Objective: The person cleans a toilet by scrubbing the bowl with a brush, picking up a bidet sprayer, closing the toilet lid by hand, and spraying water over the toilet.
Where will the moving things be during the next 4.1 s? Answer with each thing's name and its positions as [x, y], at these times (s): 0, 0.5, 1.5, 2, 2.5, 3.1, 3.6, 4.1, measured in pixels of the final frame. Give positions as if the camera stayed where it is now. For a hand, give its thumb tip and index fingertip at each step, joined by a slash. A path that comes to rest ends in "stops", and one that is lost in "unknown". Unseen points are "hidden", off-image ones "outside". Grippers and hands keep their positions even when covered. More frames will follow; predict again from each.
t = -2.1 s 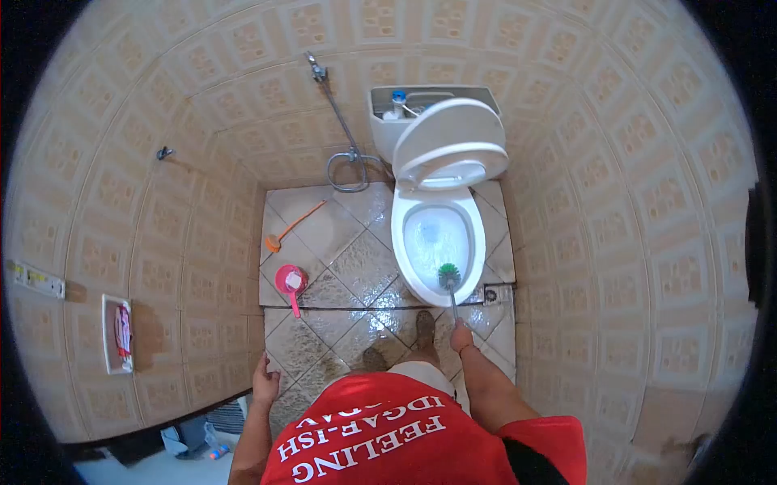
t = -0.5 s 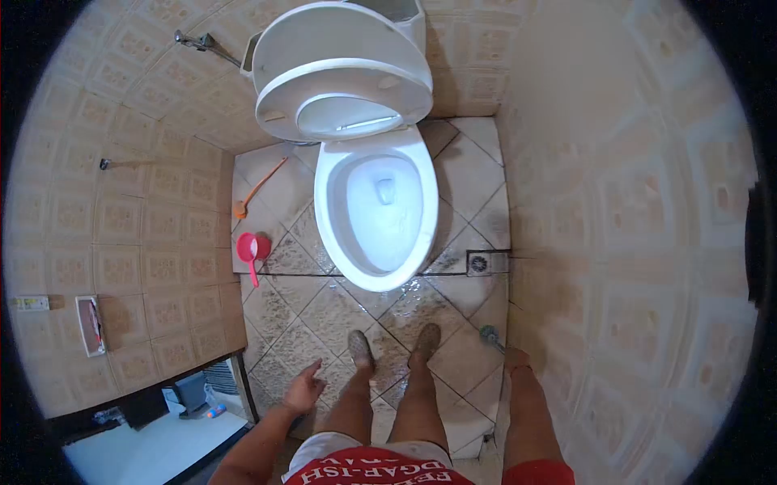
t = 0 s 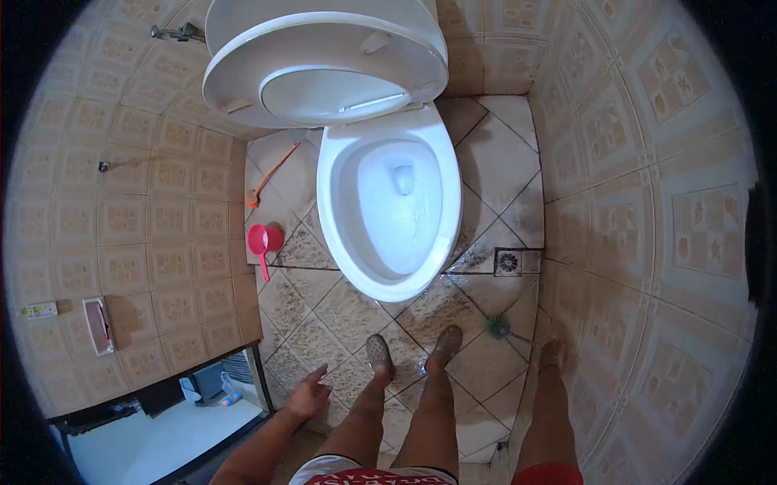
chrome bidet sprayer with hose: [174, 33] [174, 33] [174, 33] [174, 33] [174, 33] [153, 34] [130, 246] [159, 362]
left hand: [329, 391]/[325, 369] [323, 394]/[318, 368] [208, 327]/[209, 317] [226, 279]/[229, 278] [247, 263]/[248, 261] [194, 232]/[195, 224] [158, 285]/[160, 270] [186, 379]/[192, 361]
right hand: [547, 355]/[551, 349] [494, 373]/[496, 364] [251, 277]/[256, 269] [242, 196]/[246, 192] [261, 172]/[264, 163] [150, 31]/[162, 23] [102, 258]/[112, 252] [158, 367]/[171, 362]

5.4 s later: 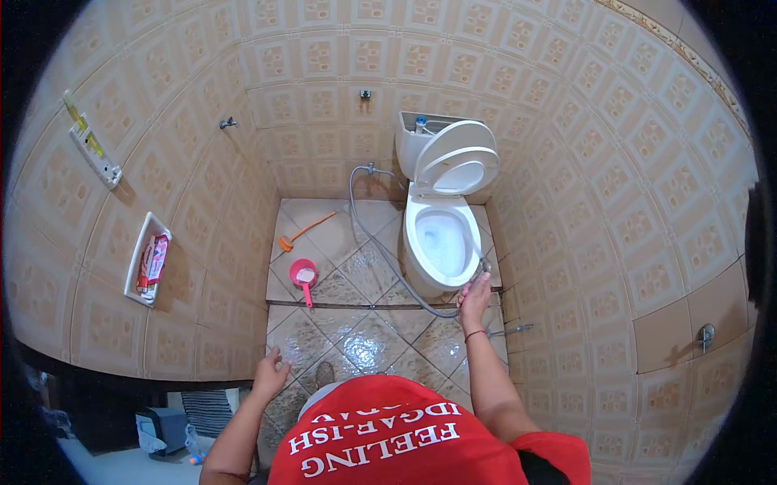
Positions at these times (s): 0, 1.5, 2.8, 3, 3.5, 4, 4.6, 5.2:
chrome bidet sprayer with hose: [482, 272] [345, 275] [323, 267] [330, 273] [347, 295] [348, 295] [369, 302] [464, 320]
left hand: [291, 365]/[279, 348] [232, 345]/[227, 338] unknown
right hand: [488, 275]/[471, 282] [346, 273]/[355, 279] [325, 268]/[337, 275] [329, 272]/[341, 279] [347, 293]/[358, 299] [348, 293]/[358, 299] [369, 302]/[375, 311] [475, 320]/[457, 323]

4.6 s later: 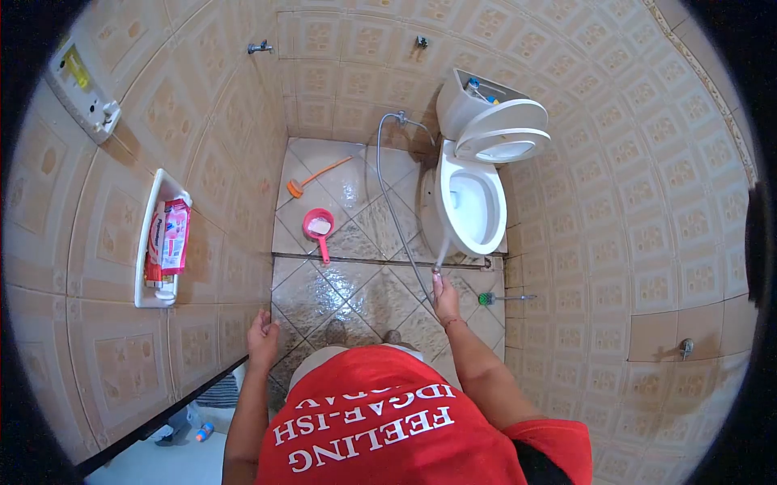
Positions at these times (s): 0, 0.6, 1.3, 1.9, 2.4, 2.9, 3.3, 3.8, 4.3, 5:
chrome bidet sprayer with hose: [437, 279] [512, 298] [537, 310] [535, 311] [567, 279] [553, 297] [570, 272] [559, 282] [543, 297] [569, 260]
left hand: [276, 323]/[261, 309] [348, 323]/[332, 306] [427, 342]/[415, 325] [451, 337]/[444, 320] [599, 382]/[592, 378] [659, 395]/[661, 392] [632, 360]/[634, 354] [562, 344]/[559, 333] [564, 340]/[559, 328] [541, 342]/[532, 331]
right hand: [435, 278]/[436, 285] [522, 299]/[505, 300] [542, 311]/[527, 306] [541, 312]/[527, 309] [575, 275]/[560, 274] [559, 295]/[546, 294] [575, 273]/[564, 273] [564, 282]/[553, 280] [547, 298]/[538, 297] [574, 263]/[562, 262]

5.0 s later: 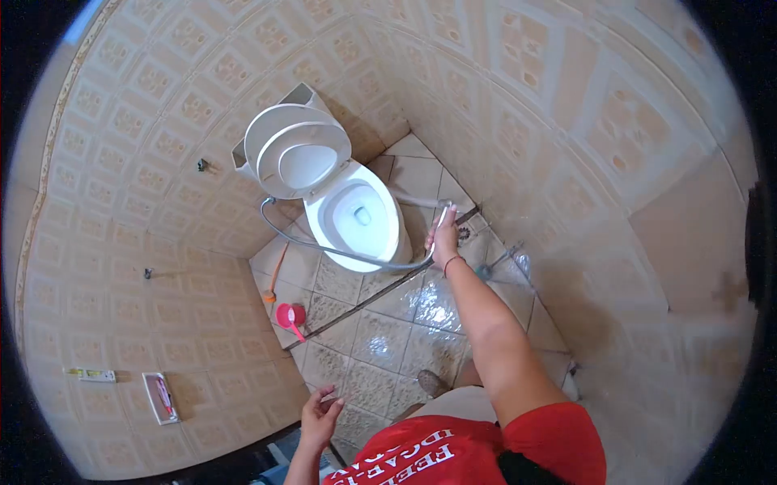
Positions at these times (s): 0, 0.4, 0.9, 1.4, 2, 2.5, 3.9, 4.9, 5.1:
chrome bidet sprayer with hose: [446, 212] [436, 147] [433, 148] [429, 143] [455, 192] [454, 232] [347, 269] [298, 327] [320, 337]
left hand: [344, 402]/[335, 388] [395, 341]/[384, 334] [400, 323]/[389, 320] [400, 313]/[389, 310] [398, 321]/[387, 316] [375, 370]/[365, 360] [311, 444]/[303, 436] [243, 404]/[239, 395] [240, 401]/[237, 390]
right hand: [457, 209]/[438, 224] [446, 140]/[432, 158] [441, 139]/[433, 157] [433, 134]/[428, 153] [461, 180]/[450, 198] [464, 226]/[446, 243] [352, 273]/[351, 288] [300, 333]/[304, 341] [321, 341]/[325, 348]

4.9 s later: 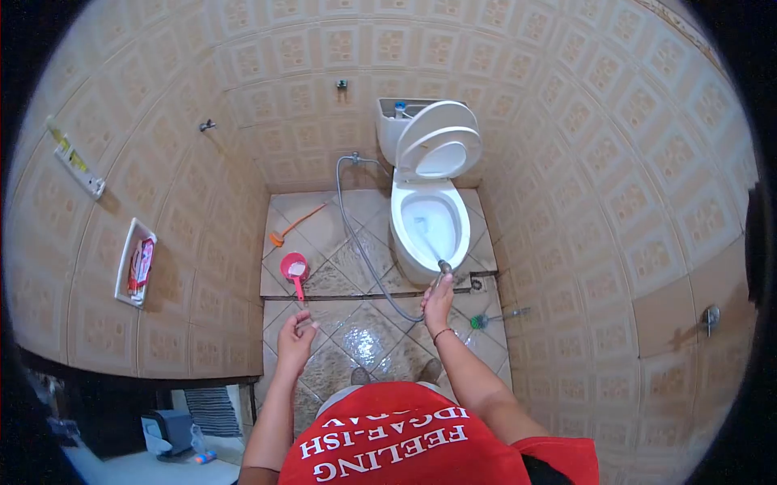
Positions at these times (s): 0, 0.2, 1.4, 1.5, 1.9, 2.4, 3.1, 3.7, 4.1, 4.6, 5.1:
chrome bidet sprayer with hose: [443, 273] [455, 290] [477, 279] [464, 265] [454, 273] [457, 275] [470, 310] [478, 283] [477, 241] [495, 222] [520, 210]
left hand: [316, 327]/[309, 314] [311, 322]/[305, 309] [290, 331]/[285, 318] [289, 330]/[285, 317] [288, 332]/[283, 319] [294, 334]/[289, 320] [292, 339]/[288, 328] [293, 338]/[290, 327] [301, 341]/[296, 330] [334, 352]/[325, 341] [350, 371]/[338, 362]
right hand: [449, 278]/[431, 288] [462, 292]/[445, 303] [484, 281]/[464, 286] [473, 270]/[455, 276] [457, 280]/[438, 287] [468, 283]/[447, 288] [478, 312]/[455, 315] [488, 290]/[465, 293] [483, 248]/[465, 254] [503, 229]/[487, 237] [525, 215]/[509, 224]

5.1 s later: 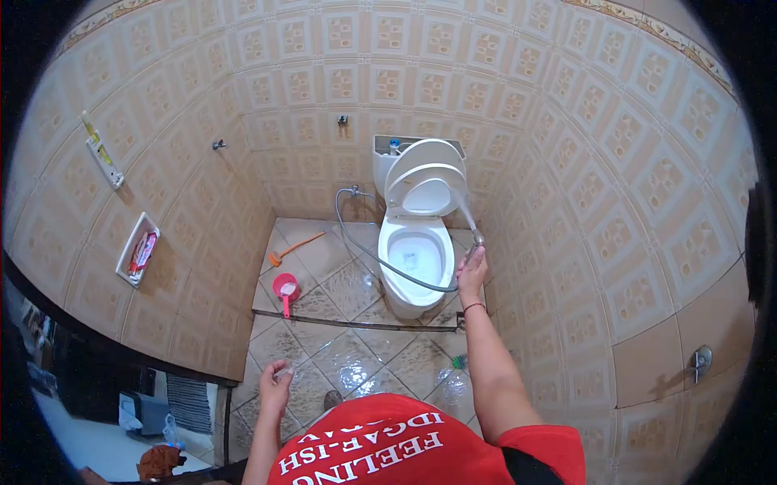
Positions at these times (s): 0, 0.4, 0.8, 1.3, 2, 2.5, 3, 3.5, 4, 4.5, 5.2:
chrome bidet sprayer with hose: [477, 244] [484, 247] [472, 256] [481, 242] [398, 245] [403, 266] [408, 276] [406, 281] [376, 271] [375, 294] [450, 301]
left hand: [292, 373]/[285, 364] [292, 388]/[283, 379] [295, 394]/[285, 385] [296, 388]/[286, 379] [267, 361]/[261, 352] [258, 343]/[253, 333] [254, 329]/[251, 320] [256, 336]/[254, 326] stops
right hand: [481, 248]/[466, 257] [490, 250]/[474, 259] [475, 258]/[460, 268] [485, 245]/[468, 252] [399, 250]/[402, 259] [404, 272]/[405, 281] [406, 282]/[404, 290] [402, 288]/[399, 296] [377, 277]/[378, 287] [377, 299]/[370, 311] [455, 305]/[436, 305]

